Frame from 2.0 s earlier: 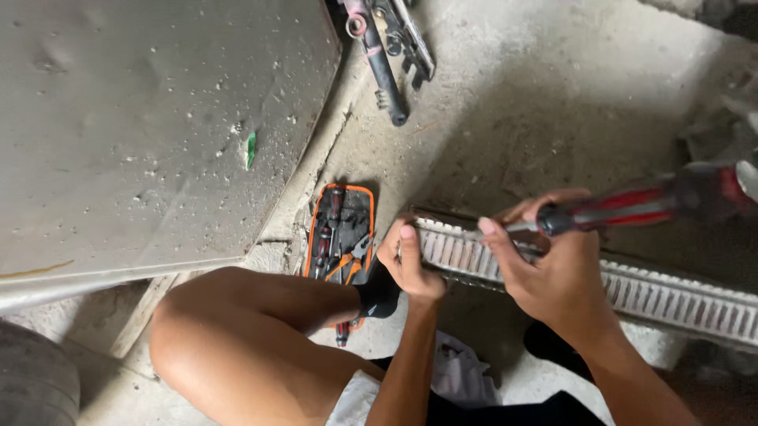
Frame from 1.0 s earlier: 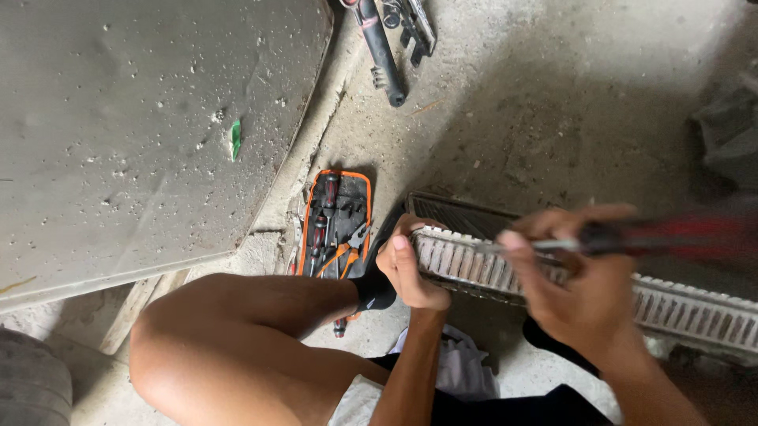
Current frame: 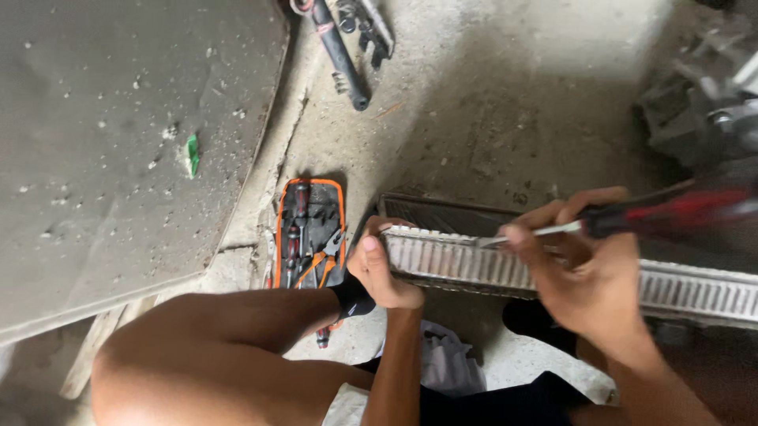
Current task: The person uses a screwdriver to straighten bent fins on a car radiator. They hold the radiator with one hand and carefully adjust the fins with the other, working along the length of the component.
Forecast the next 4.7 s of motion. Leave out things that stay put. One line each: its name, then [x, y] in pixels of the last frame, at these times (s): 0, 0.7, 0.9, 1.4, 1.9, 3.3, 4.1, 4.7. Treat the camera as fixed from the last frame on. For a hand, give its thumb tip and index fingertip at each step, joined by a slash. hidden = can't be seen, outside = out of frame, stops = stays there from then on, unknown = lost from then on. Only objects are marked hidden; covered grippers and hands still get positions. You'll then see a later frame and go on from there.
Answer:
red and black flathead screwdriver: [610, 220] outside outside outside outside [485, 257] [514, 240] [497, 258]
car radiator core: [586, 275] [647, 305] [645, 299] [650, 267] [619, 268] [564, 304] [574, 291] [569, 289]
left hand: [375, 244]/[410, 230] [390, 265]/[423, 243] [391, 261]/[424, 238] [428, 243]/[455, 220] [380, 252]/[423, 224] [338, 269]/[386, 242] [351, 256]/[398, 233] [349, 259]/[396, 237]
right hand: [524, 231]/[566, 207] outside outside outside outside [654, 177]/[560, 282] [597, 177]/[593, 245] [568, 204]/[528, 209]

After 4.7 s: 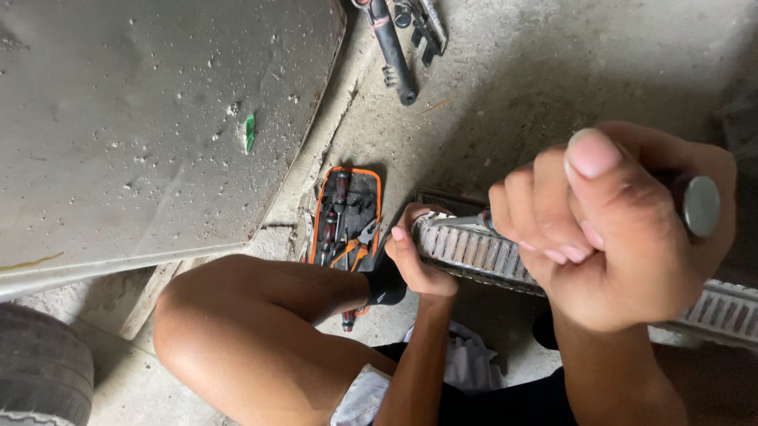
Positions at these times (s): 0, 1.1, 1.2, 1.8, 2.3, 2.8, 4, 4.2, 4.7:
red and black flathead screwdriver: [533, 217] [609, 255] [649, 260] [663, 239] [732, 266] outside [495, 248] [335, 244] [452, 240]
car radiator core: [610, 278] [619, 282] [618, 277] [634, 276] [659, 288] [666, 288] [623, 323] [614, 322] [624, 338]
left hand: [394, 230]/[439, 216] [400, 227]/[438, 215] [401, 222]/[439, 211] [413, 221]/[450, 215] [425, 231]/[457, 217] [424, 231]/[457, 215] [379, 243]/[419, 230] [387, 247]/[426, 233] [379, 252]/[419, 236]
right hand: [605, 169]/[566, 172] outside/[739, 299] outside outside outside outside [437, 211]/[480, 279] [274, 223]/[322, 270] [393, 204]/[451, 273]

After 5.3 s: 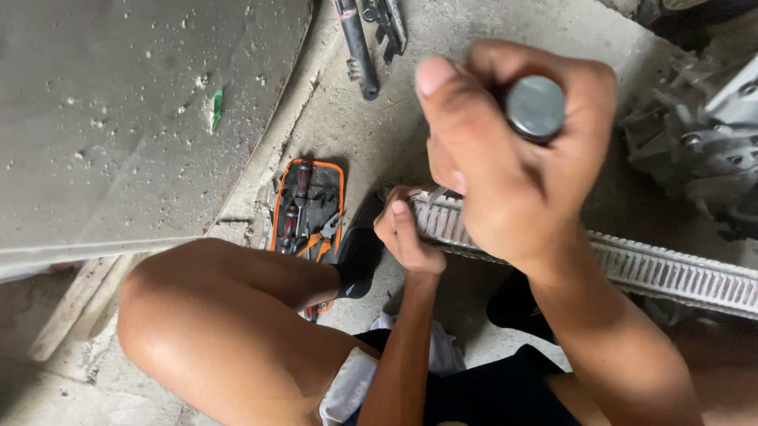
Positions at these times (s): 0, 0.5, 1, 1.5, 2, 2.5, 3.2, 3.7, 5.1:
red and black flathead screwdriver: [491, 148] [554, 179] [585, 197] [628, 213] [558, 251] [533, 246] [525, 247] [543, 256] [590, 255]
car radiator core: [598, 256] [607, 251] [604, 244] [607, 243] [598, 246] [583, 249] [580, 250] [580, 246] [606, 243]
left hand: [399, 203]/[424, 193] [410, 201]/[439, 188] [413, 196]/[441, 187] [417, 196]/[443, 185] [412, 198]/[440, 190] [407, 197]/[434, 189] [403, 195]/[428, 186] [406, 195]/[433, 187] [420, 193]/[445, 184]
right hand: [440, 64]/[482, 157] [592, 133]/[570, 185] [613, 201]/[640, 196] [611, 160]/[637, 241] [589, 263]/[618, 310] [521, 245]/[551, 272] [530, 245]/[569, 277] [571, 262]/[601, 301] [620, 274]/[657, 312]

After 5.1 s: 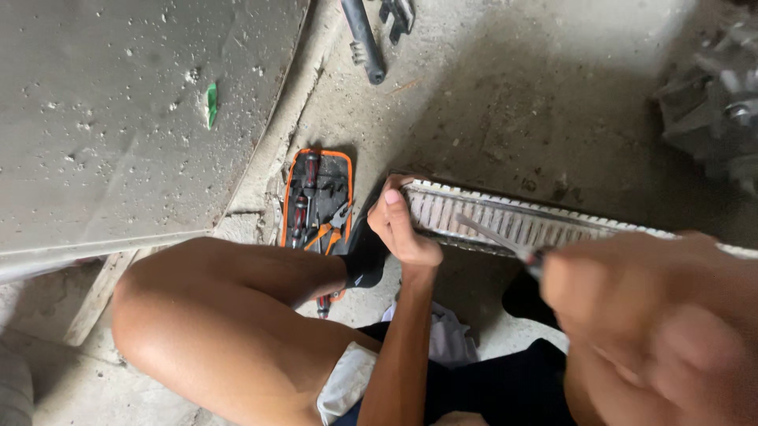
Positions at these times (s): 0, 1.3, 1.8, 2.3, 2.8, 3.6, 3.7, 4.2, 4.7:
red and black flathead screwdriver: [551, 270] [555, 251] [551, 260] [542, 283] [539, 286] [500, 273] [472, 275] [318, 245] [308, 253]
car radiator core: [598, 245] [607, 241] [602, 241] [604, 246] [599, 245] [584, 247] [577, 251] [428, 277] [409, 267]
left hand: [390, 192]/[423, 180] [397, 195]/[432, 183] [396, 194]/[429, 183] [396, 196]/[430, 184] [393, 193]/[425, 184] [386, 191]/[416, 182] [377, 193]/[408, 183] [309, 199]/[338, 193] [307, 194]/[336, 192]
right hand: [578, 297]/[631, 340] [620, 277]/[631, 325] [617, 277]/[622, 331] [631, 351]/[643, 391] [587, 295]/[603, 357] [547, 294]/[573, 349] [513, 309]/[539, 351] [323, 292]/[351, 270] [312, 303]/[312, 287]

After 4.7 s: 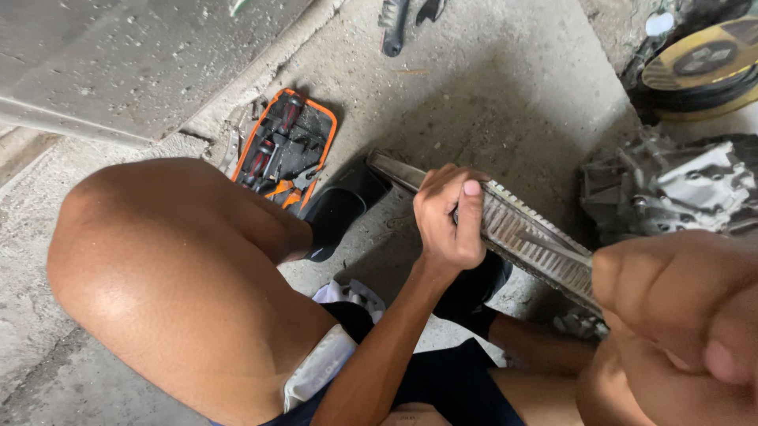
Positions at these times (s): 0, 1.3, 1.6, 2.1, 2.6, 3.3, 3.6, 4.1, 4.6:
red and black flathead screwdriver: [622, 278] [632, 274] [628, 273] [624, 278] [610, 289] [612, 315] [597, 312] [609, 306] [744, 327]
car radiator core: [604, 298] [596, 290] [590, 283] [586, 278] [587, 275] [587, 268] [589, 265] [591, 276] [600, 282]
left hand: [476, 182]/[484, 187] [490, 180]/[499, 181] [494, 180]/[503, 179] [494, 180]/[503, 180] [494, 180]/[502, 181] [490, 187]/[500, 188] [487, 186]/[496, 189] [492, 191]/[501, 191] [506, 180]/[514, 182]
right hand: [595, 328]/[673, 325] [627, 327]/[698, 337] [615, 323]/[686, 335] [704, 342]/[692, 346] [673, 363]/[671, 360] [649, 385]/[653, 380] [681, 382]/[667, 377] [677, 361]/[671, 358] outside

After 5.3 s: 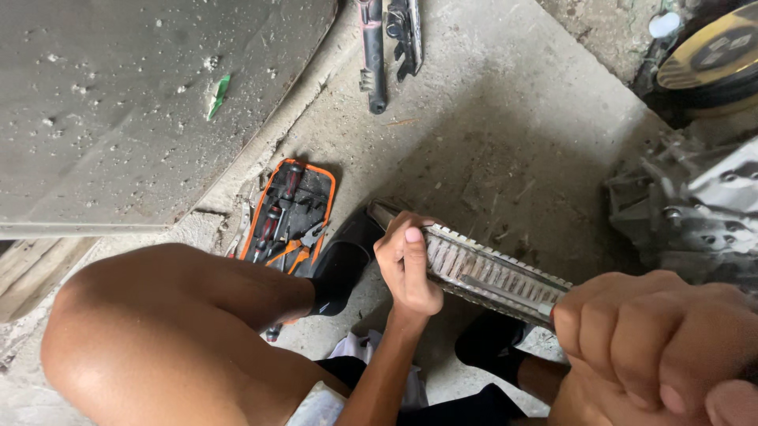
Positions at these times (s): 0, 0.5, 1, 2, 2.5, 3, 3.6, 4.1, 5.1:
red and black flathead screwdriver: [580, 319] [564, 261] outside outside outside outside [718, 337] [637, 299] [627, 315]
car radiator core: [586, 311] [580, 312] [580, 321] [551, 304] [551, 304] [551, 304] [556, 318] [565, 321] [573, 325]
left hand: [414, 229]/[437, 231] [416, 226]/[434, 225] [423, 237]/[448, 234] outside outside [619, 306]/[626, 239] [512, 323]/[543, 256] [490, 320]/[516, 257] [481, 307]/[501, 253]
right hand: [715, 382]/[676, 397] [631, 274]/[627, 308] [753, 355]/[738, 359] outside outside outside [649, 317]/[691, 309] [571, 289]/[613, 282] [546, 285]/[569, 292]

